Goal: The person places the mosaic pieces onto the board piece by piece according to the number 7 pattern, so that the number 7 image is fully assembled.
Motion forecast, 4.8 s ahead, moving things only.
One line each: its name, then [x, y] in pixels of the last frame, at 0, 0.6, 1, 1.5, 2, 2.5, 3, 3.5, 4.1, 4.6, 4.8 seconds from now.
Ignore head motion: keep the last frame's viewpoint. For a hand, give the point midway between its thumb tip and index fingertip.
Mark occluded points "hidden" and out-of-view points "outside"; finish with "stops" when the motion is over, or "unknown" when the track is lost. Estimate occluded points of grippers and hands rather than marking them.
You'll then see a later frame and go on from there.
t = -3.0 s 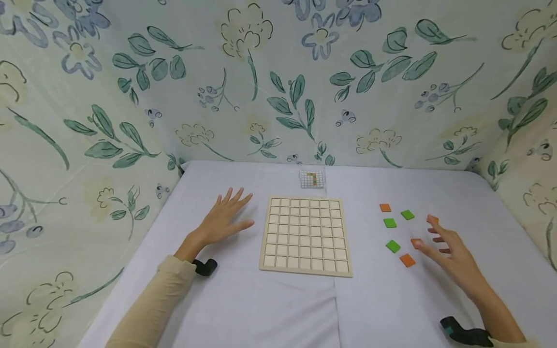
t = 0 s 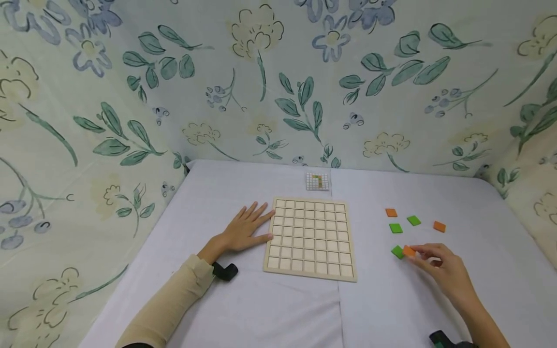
orange square mosaic tile: [409, 251] [364, 222] [336, 210] [304, 206] [299, 211] stops
right hand: [416, 254] [371, 224] [341, 211] [309, 208] [305, 212] [304, 214] [307, 209] [332, 201] [377, 206] [403, 216] [405, 219]

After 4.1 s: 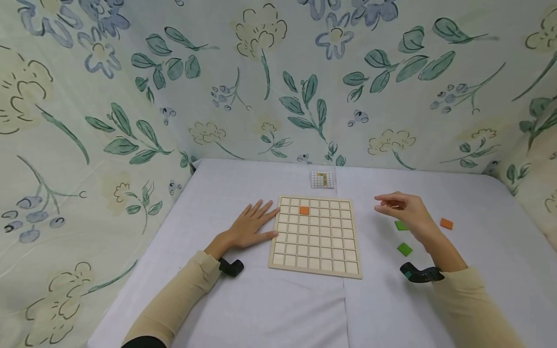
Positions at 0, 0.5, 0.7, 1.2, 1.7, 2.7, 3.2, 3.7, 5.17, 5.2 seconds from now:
green square mosaic tile: [401, 225] [401, 225] [401, 225] [401, 225] [402, 225] [404, 221] [397, 213] [375, 206] [318, 205] [318, 205]
right hand: [382, 203] [408, 213] [410, 217] [410, 225] [409, 227] [412, 225] [406, 217] [381, 209] [325, 207] [325, 207]

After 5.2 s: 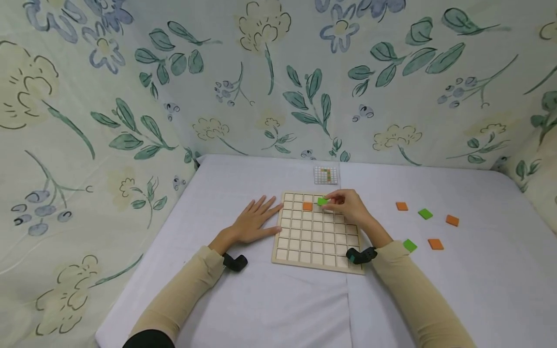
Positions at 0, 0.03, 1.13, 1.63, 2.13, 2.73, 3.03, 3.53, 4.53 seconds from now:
right hand: [329, 203] [329, 203] [324, 208] [324, 207] [332, 201] [361, 194] [378, 192] [402, 196] [410, 205]

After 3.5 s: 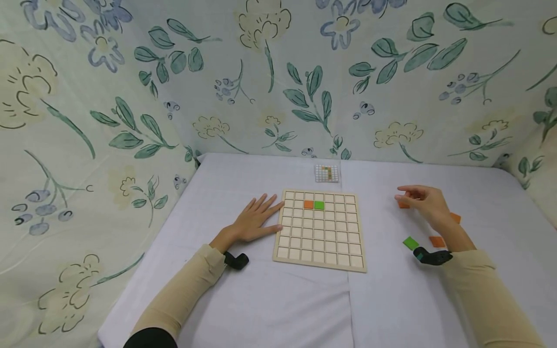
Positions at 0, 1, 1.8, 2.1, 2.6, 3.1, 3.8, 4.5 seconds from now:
orange square mosaic tile: [403, 205] [403, 204] [403, 204] [403, 203] [404, 200] [401, 196] [378, 191] [354, 195]
right hand: [403, 193] [411, 203] [413, 207] [412, 206] [414, 203] [411, 199] [385, 195] [361, 197]

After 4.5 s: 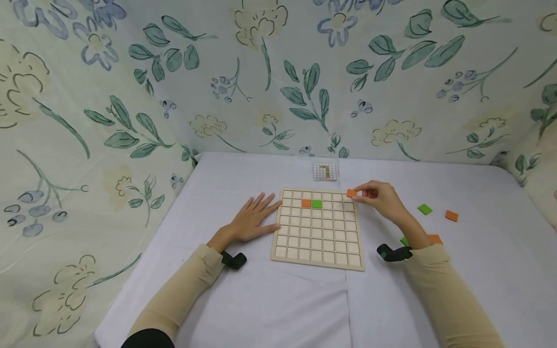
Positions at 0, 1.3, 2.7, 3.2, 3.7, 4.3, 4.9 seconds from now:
orange square mosaic tile: [352, 193] [328, 201] stops
right hand: [359, 196] [335, 202] [334, 205] [343, 199] [366, 205] [405, 225] [419, 240]

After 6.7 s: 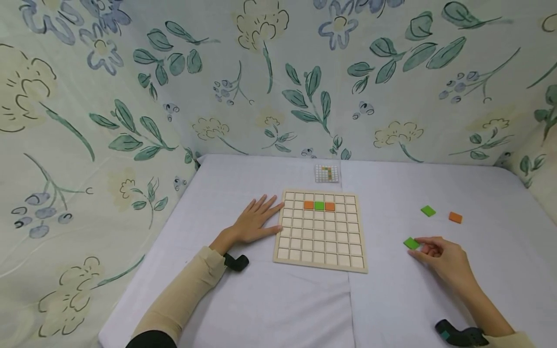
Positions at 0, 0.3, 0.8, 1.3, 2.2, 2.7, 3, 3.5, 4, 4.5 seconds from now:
green square mosaic tile: [412, 244] [411, 243] [413, 241] [409, 229] [377, 211] [357, 209] [345, 208] [333, 210] [331, 212] [330, 214]
right hand: [421, 250] [422, 249] [423, 245] [419, 232] [385, 214] [364, 211] [353, 210] [341, 210] [339, 213] [337, 215]

